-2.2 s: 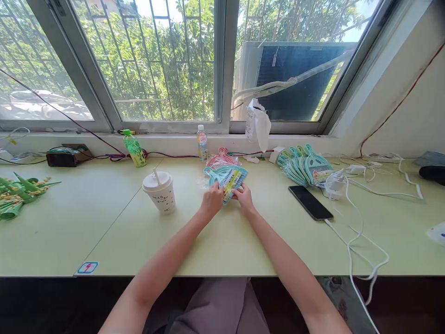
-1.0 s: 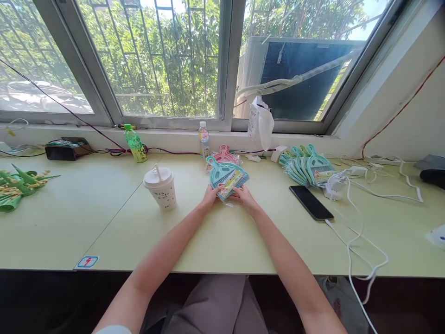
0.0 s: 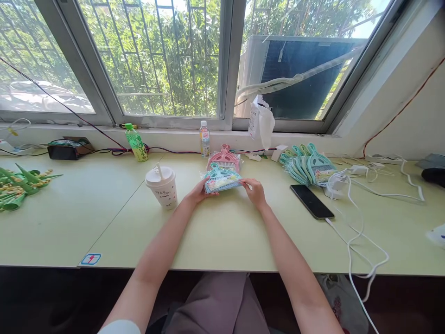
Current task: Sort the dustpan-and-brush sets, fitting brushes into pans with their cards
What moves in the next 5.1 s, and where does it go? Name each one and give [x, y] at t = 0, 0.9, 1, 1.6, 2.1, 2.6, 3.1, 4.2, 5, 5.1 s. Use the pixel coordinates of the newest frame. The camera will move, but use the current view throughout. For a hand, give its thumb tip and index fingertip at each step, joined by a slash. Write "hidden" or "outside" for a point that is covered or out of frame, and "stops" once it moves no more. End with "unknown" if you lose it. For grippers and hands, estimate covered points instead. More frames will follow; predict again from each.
teal dustpan-and-brush set in wrapper: [223, 179] [231, 178] [231, 177] [227, 177] [209, 172] [190, 173] [187, 171] stops
pink dustpan: [225, 159] [225, 159] [225, 159] [225, 159] [225, 159] [225, 159] [225, 159] [226, 183] [235, 178] [238, 179]
pink brush with white bristles: [225, 158] [225, 158] [225, 158] [225, 158] [225, 158] [225, 158] [225, 158] [226, 180] [233, 175] [236, 178]
colorful printed card: hidden hidden hidden hidden hidden [222, 170] [222, 170] [234, 192] [239, 188] [242, 190]
clear plastic bag: hidden hidden hidden hidden [224, 164] [224, 164] [224, 164] [230, 185] [232, 179] [234, 181]
left hand: [212, 178]/[215, 181] [218, 182]/[223, 182] [221, 186]/[222, 181] [228, 190]/[231, 182] [208, 182]/[216, 178] [188, 183]/[195, 178] [194, 183]/[193, 174] [219, 182]/[215, 181] [223, 184]/[220, 179] [225, 186]/[223, 180]
right hand: [242, 182]/[238, 182] [245, 182]/[245, 176] [246, 182]/[247, 176] [241, 186]/[244, 181] [241, 179]/[235, 180] [242, 185]/[238, 184] [236, 172]/[238, 171] [253, 186]/[255, 183] [246, 186]/[246, 187] [247, 185]/[248, 184]

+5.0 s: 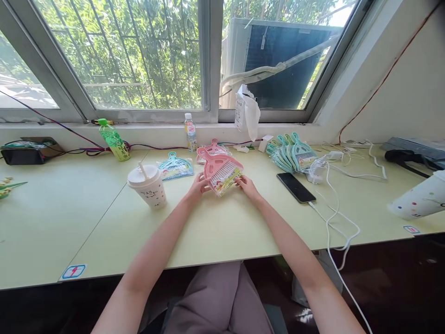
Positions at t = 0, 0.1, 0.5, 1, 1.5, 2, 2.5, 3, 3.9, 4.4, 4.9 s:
pink dustpan: [222, 173] [226, 174] [229, 177] [232, 189] [237, 177] [235, 179] [245, 170] [234, 177] [230, 198] [233, 198] [231, 191]
pink brush with white bristles: [220, 170] [223, 172] [226, 175] [227, 187] [233, 175] [231, 176] [242, 167] [231, 174] [227, 195] [231, 194] [229, 191]
colorful printed card: [228, 181] [232, 183] [235, 184] [241, 193] [244, 184] [242, 184] [251, 176] [241, 183] [264, 190] stops
clear plastic bag: [220, 173] [223, 175] [221, 175] [215, 182] [209, 174] [197, 172] [180, 165] [172, 164] stops
left hand: [212, 179]/[209, 173] [214, 180]/[212, 174] [206, 171]/[209, 170] [208, 174]/[208, 170] [209, 174]/[205, 168] [207, 178]/[207, 174] [183, 172]/[188, 172] [201, 171]/[209, 175] [221, 180]/[224, 185] [223, 179]/[226, 184] [220, 176]/[224, 175]
right hand: [235, 179]/[235, 179] [236, 178]/[237, 177] [237, 177]/[241, 174] [240, 184]/[238, 177] [244, 176]/[244, 171] [246, 176]/[246, 173] [255, 174]/[255, 171] [244, 177]/[245, 175] [224, 183]/[226, 184] [228, 180]/[230, 185] [227, 180]/[230, 180]

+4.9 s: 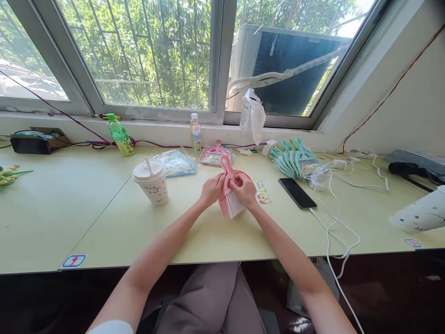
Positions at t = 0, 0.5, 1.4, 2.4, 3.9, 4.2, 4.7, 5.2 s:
pink dustpan: [234, 190] [220, 188] [242, 204] [246, 203] [223, 178] stops
pink brush with white bristles: [232, 190] [257, 195] [241, 203] [244, 201] [221, 176] stops
colorful printed card: [262, 192] [262, 192] [262, 192] [262, 192] [252, 194] [254, 192] [234, 189] [233, 185]
left hand: [222, 177]/[227, 176] [205, 175]/[206, 182] [226, 188]/[223, 196] [221, 194]/[229, 193] [220, 185]/[216, 173] [220, 184]/[216, 173] [225, 186]/[220, 174] [224, 188]/[219, 171]
right hand: [230, 181]/[233, 181] [256, 185]/[259, 186] [239, 192]/[241, 190] [234, 196]/[236, 195] [253, 188]/[256, 182] [252, 183]/[254, 183] [237, 185]/[243, 177] [239, 181]/[245, 174]

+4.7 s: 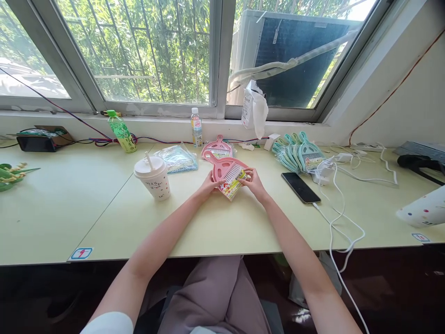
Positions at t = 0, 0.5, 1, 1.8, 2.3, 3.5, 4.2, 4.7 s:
pink dustpan: [228, 175] [227, 174] [229, 174] [242, 172] [242, 181] [242, 165] [232, 170] [231, 173]
pink brush with white bristles: [225, 173] [223, 171] [225, 172] [238, 169] [238, 180] [239, 162] [229, 166] [228, 170]
colorful printed card: [235, 184] [234, 179] [237, 180] [249, 176] [253, 183] [247, 172] [238, 176] [237, 179]
clear plastic bag: [178, 159] [178, 159] [178, 159] [209, 173] [211, 171] [214, 146] [217, 158] [223, 167]
left hand: [227, 181]/[222, 169] [226, 184]/[221, 166] [207, 170]/[210, 167] [214, 179]/[215, 179] [208, 176]/[209, 179] [203, 163]/[189, 156] [217, 170]/[212, 161] [219, 174]/[220, 169]
right hand: [238, 180]/[244, 172] [240, 176]/[247, 169] [237, 181]/[237, 175] [248, 178]/[249, 173] [254, 185]/[251, 179] [245, 175]/[248, 170] [238, 178]/[239, 173] [238, 180]/[239, 175]

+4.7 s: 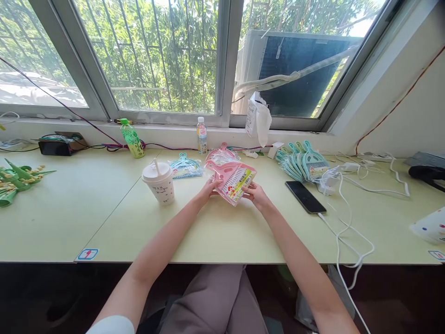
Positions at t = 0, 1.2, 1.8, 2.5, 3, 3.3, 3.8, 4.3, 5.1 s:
pink dustpan: [234, 180] [237, 177] [239, 178] [238, 179] [225, 178] [223, 180] [226, 180] [232, 180] [184, 164]
pink brush with white bristles: [232, 176] [234, 173] [236, 174] [236, 174] [223, 173] [222, 176] [225, 176] [232, 176] [184, 162]
colorful printed card: [241, 186] [243, 184] [244, 185] [240, 186] [227, 182] [224, 185] [227, 188] [229, 186] [183, 172]
clear plastic bag: [227, 173] [236, 178] [238, 181] [238, 182] [225, 180] [223, 182] [226, 183] [231, 182] [184, 167]
left hand: [223, 181]/[224, 176] [234, 188]/[235, 179] [237, 190]/[240, 186] [234, 190]/[233, 180] [213, 183]/[217, 180] [214, 183]/[218, 181] [218, 191]/[222, 190] [204, 172]/[210, 174] [187, 178]/[187, 171]
right hand: [242, 187]/[242, 181] [242, 186]/[246, 179] [244, 185]/[248, 180] [243, 184]/[244, 180] [244, 186]/[242, 174] [241, 185]/[237, 184] [242, 184]/[242, 175] [243, 189]/[245, 182] [190, 170]/[192, 167]

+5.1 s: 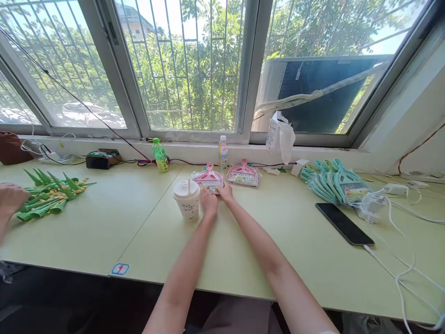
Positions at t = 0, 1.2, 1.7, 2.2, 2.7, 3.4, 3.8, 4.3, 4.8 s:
pink dustpan-and-brush set with card: [243, 174] hidden [252, 202] [243, 191] [253, 193] [259, 199] [268, 200] [278, 191] [274, 193]
clear plastic bag: [243, 177] hidden [253, 205] [245, 193] [251, 194] [248, 196] [226, 181] [214, 180] [213, 177]
left hand: [212, 194]/[211, 187] [214, 195]/[210, 186] [241, 193]/[244, 191] [239, 192]/[236, 185] [246, 202]/[244, 187] [246, 195]/[250, 190] [223, 185]/[227, 183] [218, 182]/[219, 179] [208, 185]/[209, 184]

